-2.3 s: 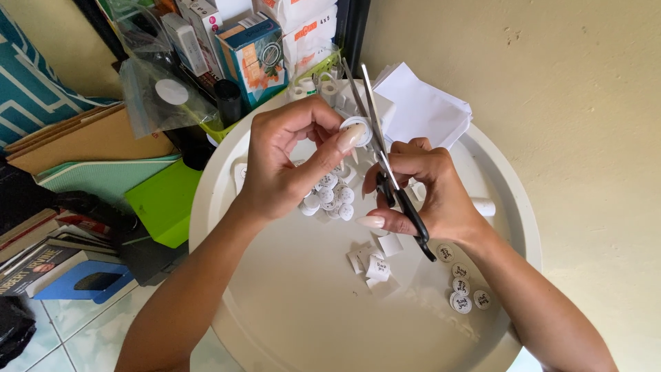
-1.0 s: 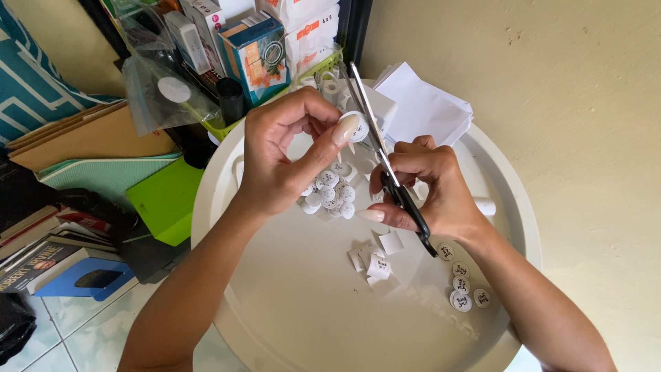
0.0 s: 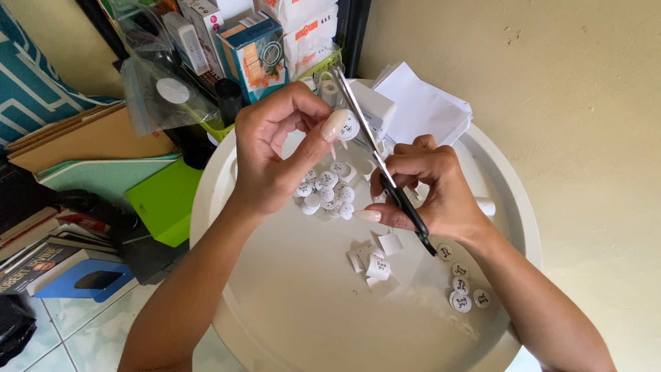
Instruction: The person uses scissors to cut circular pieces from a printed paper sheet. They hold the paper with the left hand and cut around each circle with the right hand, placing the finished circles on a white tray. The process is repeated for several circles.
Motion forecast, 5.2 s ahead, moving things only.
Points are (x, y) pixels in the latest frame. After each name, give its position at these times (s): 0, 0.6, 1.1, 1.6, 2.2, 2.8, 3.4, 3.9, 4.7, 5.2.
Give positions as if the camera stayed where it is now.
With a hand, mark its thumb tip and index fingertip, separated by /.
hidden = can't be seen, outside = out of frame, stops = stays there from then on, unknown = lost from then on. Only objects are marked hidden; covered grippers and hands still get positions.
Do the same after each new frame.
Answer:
black-handled scissors: (379, 163) (379, 163) (378, 163) (429, 114) (461, 126) (477, 125) (493, 111) (527, 94) (482, 103) (449, 105)
small round thank-you sticker: (346, 125) (345, 124) (343, 125) (355, 133) (343, 193) (351, 170) hidden hidden hidden hidden
white paper piece with printed thank-you circle: (389, 243) (389, 243) (389, 243) (389, 243) (389, 243) (395, 244) (409, 188) (371, 128) (400, 135) (378, 155)
left hand: (339, 121)/(328, 134) (336, 117)/(326, 132) (336, 117)/(325, 135) (353, 129)/(351, 128) (338, 185)/(336, 187) (383, 246)/(393, 227) (402, 194)/(396, 183) (360, 124)/(363, 123) (365, 165)/(382, 127) (376, 139)/(381, 113)
right hand: (361, 218)/(380, 200) (360, 217)/(382, 200) (361, 216)/(379, 200) (391, 160)/(398, 170) (483, 125)/(432, 159) (515, 123)/(442, 141) (525, 112)/(456, 130) (466, 124)/(448, 124) (394, 150)/(422, 127) (382, 161)/(404, 134)

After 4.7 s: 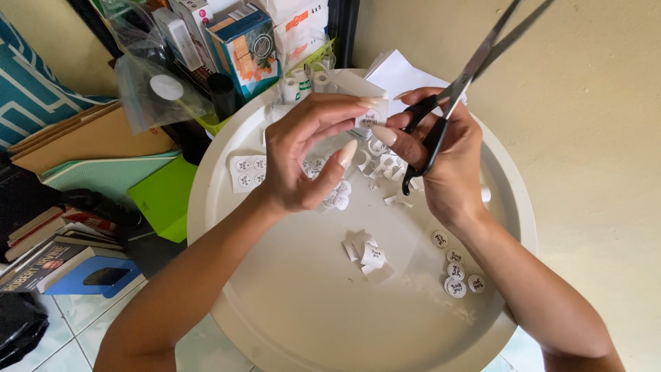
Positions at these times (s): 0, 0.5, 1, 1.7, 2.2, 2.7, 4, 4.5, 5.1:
black-handled scissors: (464, 83) (431, 87) (460, 80) (484, 85) (383, 135) (375, 150) (379, 156) (378, 153) (373, 148)
white paper piece with printed thank-you circle: (372, 115) (354, 137) (363, 128) (373, 133) (351, 110) (344, 116) (345, 123) (342, 118) (339, 114)
left hand: (346, 149)/(363, 111) (359, 123)/(364, 97) (362, 127)/(365, 102) (365, 139)/(365, 135) (346, 126)/(337, 118) (350, 132)/(345, 114) (356, 141)/(348, 121) (352, 137)/(345, 115) (345, 129)/(340, 106)
right hand: (379, 134)/(406, 110) (367, 146)/(389, 118) (381, 129)/(405, 107) (398, 121)/(417, 100) (348, 196)/(345, 162) (337, 199)/(341, 175) (340, 201)/(358, 187) (340, 198)/(349, 175) (337, 198)/(350, 181)

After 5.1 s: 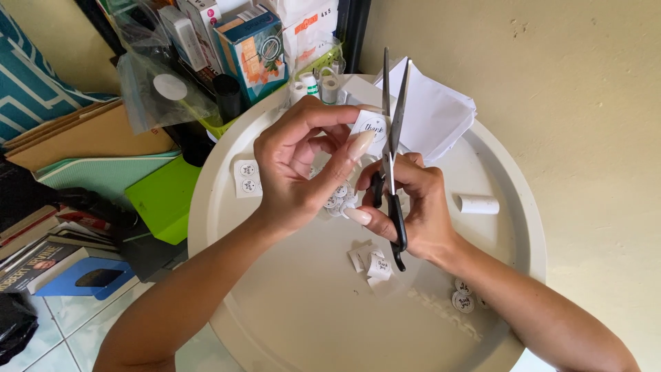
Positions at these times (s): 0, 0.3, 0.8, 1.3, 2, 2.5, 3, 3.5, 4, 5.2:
black-handled scissors: (388, 161) (387, 162) (385, 163) (383, 164) (380, 167) (379, 169) (377, 169) (456, 146) (468, 131) (441, 133)
white paper piece with printed thank-you circle: (371, 133) (368, 133) (365, 131) (361, 128) (354, 124) (350, 125) (345, 125) (364, 135) (377, 138) (366, 135)
left hand: (363, 142)/(358, 118) (361, 139)/(356, 116) (357, 137)/(352, 112) (347, 132)/(348, 110) (333, 125)/(340, 104) (328, 126)/(335, 104) (322, 122)/(332, 102) (350, 130)/(359, 114) (364, 136)/(371, 122) (357, 139)/(350, 136)
right hand: (350, 213)/(362, 194) (350, 215)/(363, 196) (350, 215)/(362, 200) (351, 217)/(363, 202) (347, 220)/(363, 209) (347, 223)/(365, 211) (349, 225)/(366, 212) (432, 183)/(392, 185) (423, 165)/(401, 188) (397, 193)/(393, 180)

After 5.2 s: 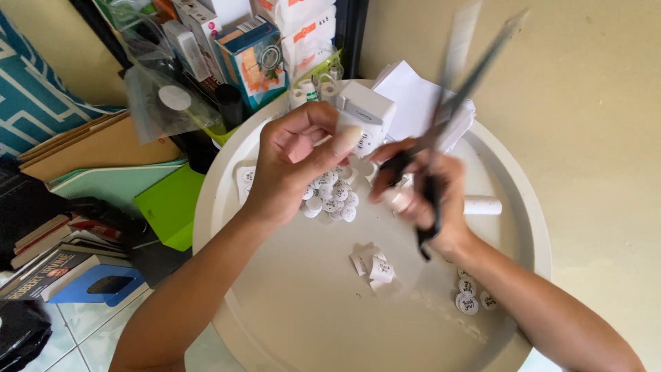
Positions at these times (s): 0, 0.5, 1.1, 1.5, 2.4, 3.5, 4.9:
black-handled scissors: (434, 134) (386, 170) (387, 171) (387, 171) (382, 170) (376, 171) (370, 175)
white paper piece with printed thank-you circle: (358, 138) (370, 144) (369, 146) (367, 146) (361, 141) (348, 136) (335, 136)
left hand: (349, 143)/(344, 140) (364, 148)/(360, 149) (365, 151)/(352, 156) (365, 151)/(348, 158) (354, 143)/(344, 149) (339, 134)/(337, 131) (325, 121)/(323, 124)
right hand: (391, 195)/(389, 183) (349, 225)/(355, 205) (350, 226)/(357, 199) (351, 223)/(356, 196) (348, 222)/(357, 201) (346, 224)/(361, 205) (343, 227)/(360, 211)

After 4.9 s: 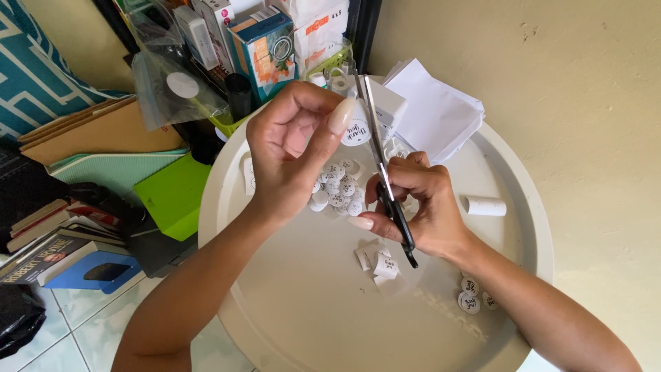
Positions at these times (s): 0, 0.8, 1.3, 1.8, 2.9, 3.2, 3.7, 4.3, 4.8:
black-handled scissors: (382, 170) (396, 165) (394, 165) (394, 165) (393, 167) (394, 166) (395, 167) (393, 166) (390, 167)
white paper piece with printed thank-you circle: (354, 129) (374, 131) (372, 130) (368, 130) (369, 123) (377, 133) (375, 135) (373, 132) (367, 130)
left hand: (345, 114)/(342, 116) (369, 132)/(353, 147) (365, 132)/(346, 144) (362, 129)/(346, 143) (366, 134)/(354, 142) (371, 141)/(355, 150) (374, 141)/(357, 149) (368, 134)/(355, 144) (363, 132)/(348, 139)
right hand: (354, 221)/(370, 206) (368, 222)/(375, 200) (370, 224)/(378, 206) (368, 222)/(381, 207) (361, 219)/(377, 205) (364, 229)/(367, 204) stops

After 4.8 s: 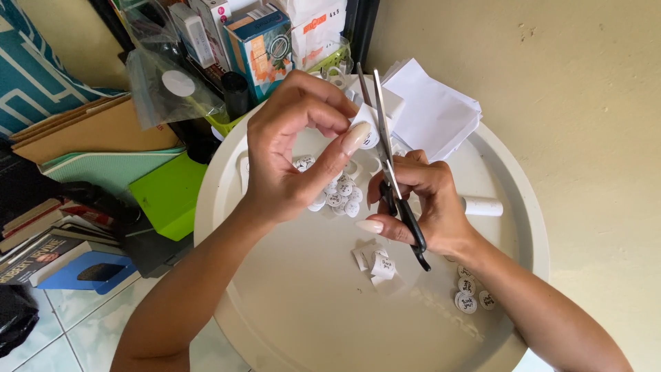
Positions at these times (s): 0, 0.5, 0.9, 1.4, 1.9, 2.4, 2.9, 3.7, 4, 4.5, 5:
left hand: (361, 132)/(346, 139) (355, 128)/(343, 138) (350, 126)/(339, 135) (355, 132)/(351, 135) (367, 139)/(354, 150) (358, 134)/(350, 141) (357, 133)/(349, 139) (348, 126)/(341, 132) (356, 134)/(350, 135) (367, 145)/(348, 155) (360, 140)/(349, 146)

